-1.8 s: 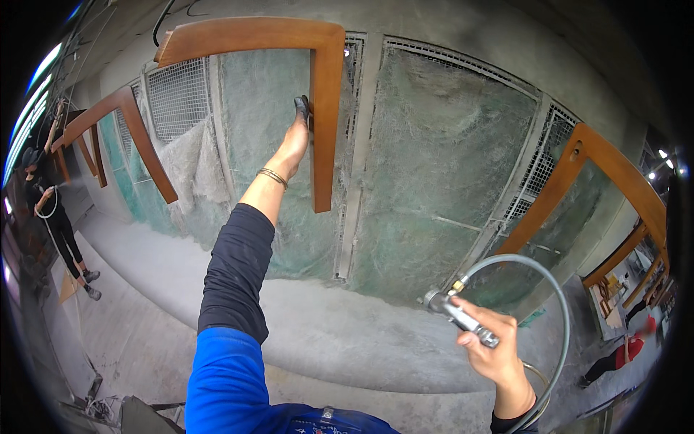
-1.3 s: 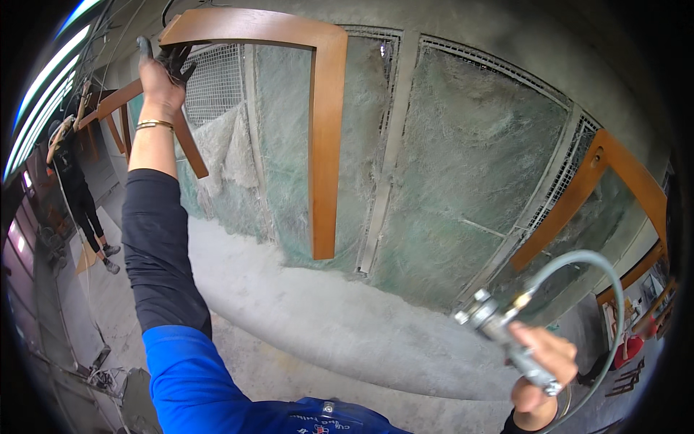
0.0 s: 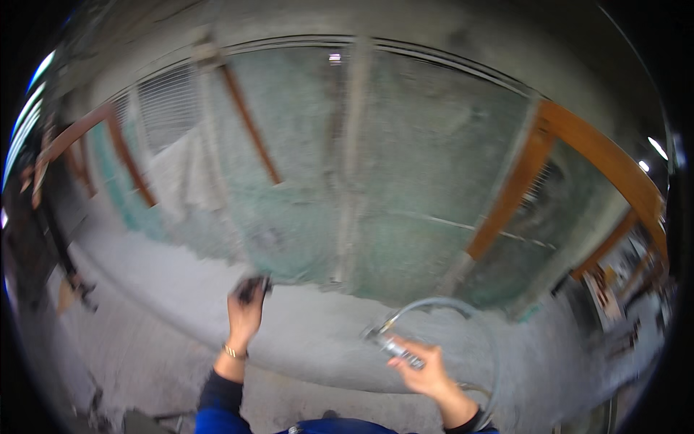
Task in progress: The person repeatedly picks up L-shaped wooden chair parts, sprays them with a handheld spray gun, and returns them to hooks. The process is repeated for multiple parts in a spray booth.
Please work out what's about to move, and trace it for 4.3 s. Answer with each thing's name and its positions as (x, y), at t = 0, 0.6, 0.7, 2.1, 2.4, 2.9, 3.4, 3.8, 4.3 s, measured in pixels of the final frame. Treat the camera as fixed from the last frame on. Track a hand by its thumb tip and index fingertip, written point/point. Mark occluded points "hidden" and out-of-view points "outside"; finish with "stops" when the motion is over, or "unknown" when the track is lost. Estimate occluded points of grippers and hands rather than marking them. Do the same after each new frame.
metal spray gun with hose: (395, 347) (422, 410) (438, 413) (504, 409) (489, 410) (452, 413) (453, 408) (470, 428) (525, 403)
L-shaped wooden chair part: (544, 130) (544, 130) (544, 130) (544, 130) (544, 130) (544, 130) (544, 130) (498, 109) (420, 83)
left hand: (262, 286)/(264, 283) (378, 337)/(383, 338) (395, 344)/(397, 351) (453, 388)/(459, 387) (449, 382)/(449, 390) (397, 357)/(404, 359) (417, 225)/(405, 191) (447, 174)/(440, 148) (301, 182)/(295, 157)
right hand: (384, 363)/(388, 337) (417, 420)/(418, 403) (433, 423)/(435, 403) (505, 417)/(497, 403) (489, 419)/(483, 403) (450, 423)/(446, 406) (444, 418)/(456, 399) (461, 432)/(475, 422) (519, 409)/(526, 398)

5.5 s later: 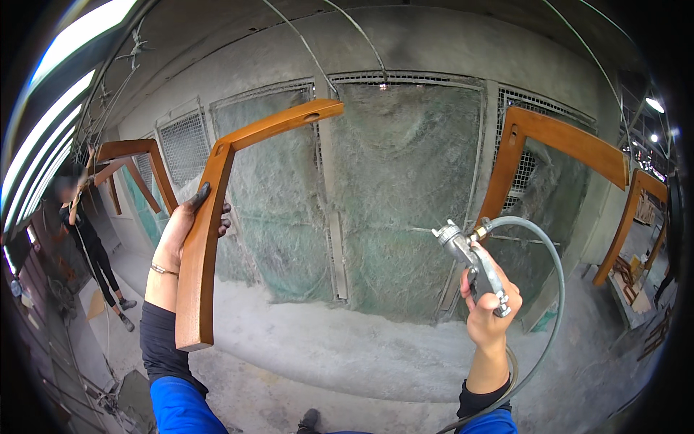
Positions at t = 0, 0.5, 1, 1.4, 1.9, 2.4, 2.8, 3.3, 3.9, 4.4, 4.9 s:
metal spray gun with hose: (472, 260) (370, 255) (434, 229) (376, 219) (350, 222) (270, 285) (330, 248) (292, 224) (284, 231) (289, 266) (318, 293)
L-shaped wooden chair part: (221, 157) (214, 158) (208, 152) (209, 153) (228, 165) (236, 164) (223, 132) (218, 129) (215, 131) (210, 140) (216, 128)
left hand: (207, 184)/(220, 194) (203, 185)/(217, 193) (200, 188)/(212, 192) (201, 186)/(200, 164) (199, 171)/(205, 152) (205, 170)/(210, 151) (218, 174)/(219, 156) (227, 182)/(233, 167) (227, 184)/(233, 171) (202, 172)/(236, 179) (213, 170)/(230, 173)
right hand: (488, 302)/(477, 247) (377, 303)/(377, 242) (439, 256)/(443, 219) (360, 252)/(398, 207) (343, 261)/(368, 209) (259, 350)/(279, 262) (293, 296)/(362, 237) (253, 281)/(322, 214) (252, 276)/(311, 224) (276, 309)/(311, 254) (313, 314)/(327, 288)

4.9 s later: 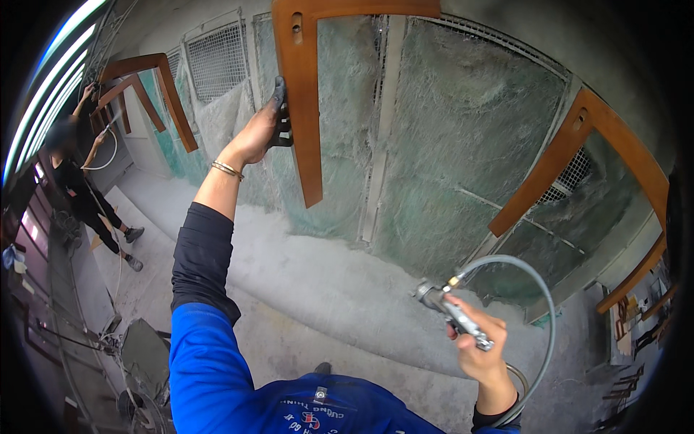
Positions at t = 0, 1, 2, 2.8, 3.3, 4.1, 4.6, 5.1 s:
metal spray gun with hose: (451, 311) (481, 321) (474, 272) (264, 158) (374, 123) (366, 303) (352, 359) (406, 401)
L-shaped wooden chair part: (296, 27) (296, 23) (291, 11) (271, 15) (258, 26) (222, 51) (198, 54) (198, 54)
left hand: (284, 88)/(301, 94) (298, 85)/(302, 83) (348, 72)/(357, 67) (346, 56)/(344, 48) (308, 54)/(321, 58) (262, 105)/(279, 97) (321, 310)/(326, 311) (379, 328)/(375, 339)
right hand: (454, 346)/(454, 299) (463, 396)/(490, 300) (432, 406)/(516, 255) (232, 246)/(284, 140) (300, 212)/(422, 115) (345, 323)/(370, 292) (342, 366)/(354, 352) (394, 409)/(405, 390)

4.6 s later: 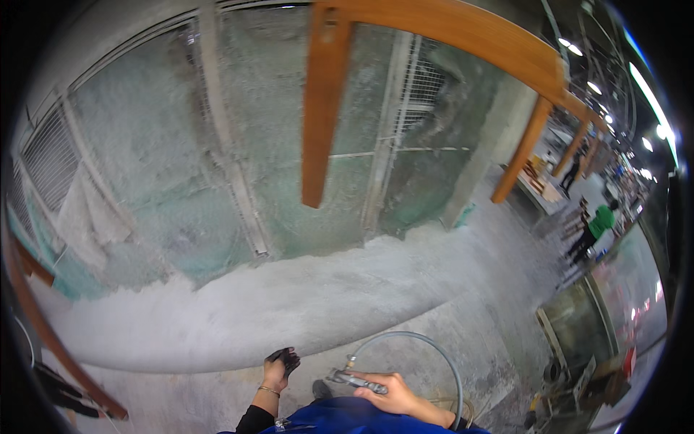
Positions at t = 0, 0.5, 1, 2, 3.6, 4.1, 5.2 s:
metal spray gun with hose: (356, 381) (430, 374) (461, 365) (414, 362) (403, 362) (535, 260) (492, 260)
L-shaped wooden chair part: (330, 27) (330, 27) (330, 27) (330, 27) (175, 30) (230, 5) (106, 99)
left hand: (283, 351)/(288, 349) (347, 332)/(351, 343) (390, 333)/(393, 334) (340, 331)/(347, 328) (192, 156)/(172, 128) (150, 135)/(168, 153) (97, 165)/(131, 169)
right hand: (354, 393)/(351, 373) (428, 388)/(420, 367) (462, 377)/(453, 361) (414, 376)/(407, 355) (402, 374)/(400, 356) (553, 293)/(526, 250) (529, 314)/(478, 224)

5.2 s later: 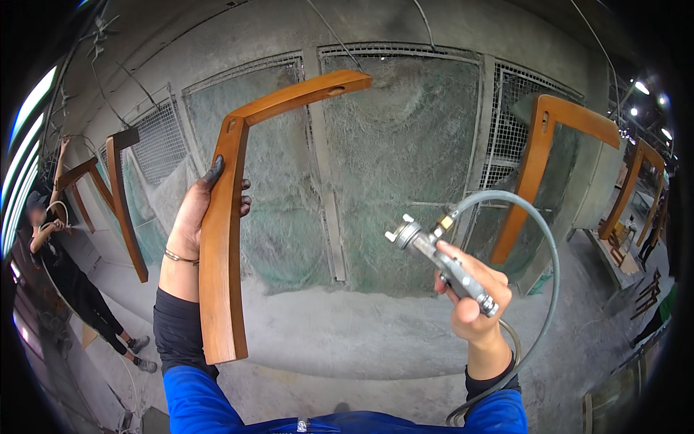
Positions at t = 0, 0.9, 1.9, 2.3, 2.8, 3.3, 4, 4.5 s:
metal spray gun with hose: (442, 263) (479, 243) (492, 183) (409, 333) (420, 268) (440, 272) (395, 314) (398, 346)
L-shaped wooden chair part: (232, 130) (224, 128) (231, 152) (235, 150) (222, 113) (225, 116) (249, 99) (260, 87)
left hand: (219, 159)/(239, 169) (218, 162)/(216, 147) (206, 167)/(206, 145) (205, 166)/(205, 147) (224, 175)/(226, 160) (230, 178)/(231, 164) (236, 169)/(238, 161) (265, 152)/(246, 142)
right hand: (464, 315)/(448, 239) (492, 307)/(495, 226) (546, 217)/(500, 161) outside/(423, 295) (446, 363)/(448, 238) (482, 385)/(460, 249) (406, 341)/(400, 298) (389, 389)/(391, 334)

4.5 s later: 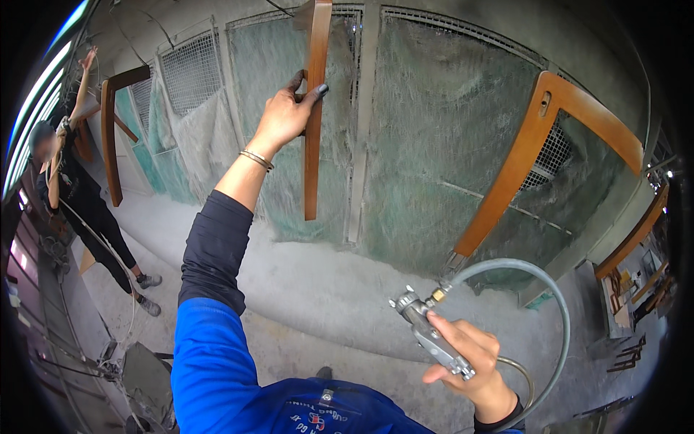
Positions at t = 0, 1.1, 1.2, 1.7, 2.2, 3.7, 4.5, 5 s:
metal spray gun with hose: (430, 332) (466, 174) (449, 175) (304, 147) (436, 203) (360, 353) (446, 384) (433, 390)
L-shaped wooden chair part: (321, 27) (319, 36) (321, 34) (315, 33) (274, 36) (454, 63) hidden hidden
left hand: (321, 89)/(300, 76) (311, 87)/(308, 76) (314, 83)/(308, 72) (306, 76)/(296, 65) (150, 73)/(131, 82) (302, 281)/(306, 284) (378, 317)/(378, 322) (367, 337)/(370, 335)
right hand: (408, 376)/(427, 318) (499, 267)/(490, 166) (473, 264)/(472, 167) (305, 178)/(347, 121) (462, 294)/(472, 177) (355, 360)/(363, 346) (438, 392)/(436, 376) (440, 404)/(443, 384)

